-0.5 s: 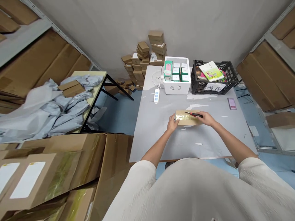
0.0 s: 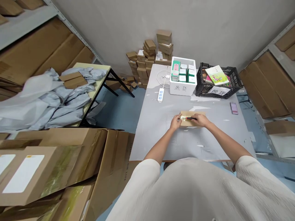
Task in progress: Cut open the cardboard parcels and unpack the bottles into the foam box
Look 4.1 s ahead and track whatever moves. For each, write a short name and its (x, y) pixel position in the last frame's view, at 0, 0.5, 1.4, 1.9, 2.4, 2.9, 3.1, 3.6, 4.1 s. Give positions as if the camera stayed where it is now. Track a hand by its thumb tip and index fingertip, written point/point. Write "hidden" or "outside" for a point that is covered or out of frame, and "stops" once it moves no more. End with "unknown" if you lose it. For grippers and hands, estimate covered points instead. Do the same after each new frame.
red and black utility knife: (191, 118) (191, 118) (190, 117) (192, 117) (196, 117) (205, 118) (209, 118) (211, 117) (214, 117)
left hand: (181, 120)/(182, 114) (182, 119)/(182, 114) (181, 119)/(182, 114) (181, 119)/(182, 114) (181, 119)/(181, 114) (180, 118)/(180, 114) (180, 118)/(180, 114) (179, 118)/(179, 113) (189, 120)/(189, 116)
right hand: (192, 119)/(190, 118) (192, 119)/(190, 117) (191, 118)/(190, 118) (194, 118)/(192, 118) (196, 118)/(195, 119) (207, 118)/(205, 119) (210, 118)/(208, 119) (213, 118)/(211, 118) (217, 118)/(214, 118)

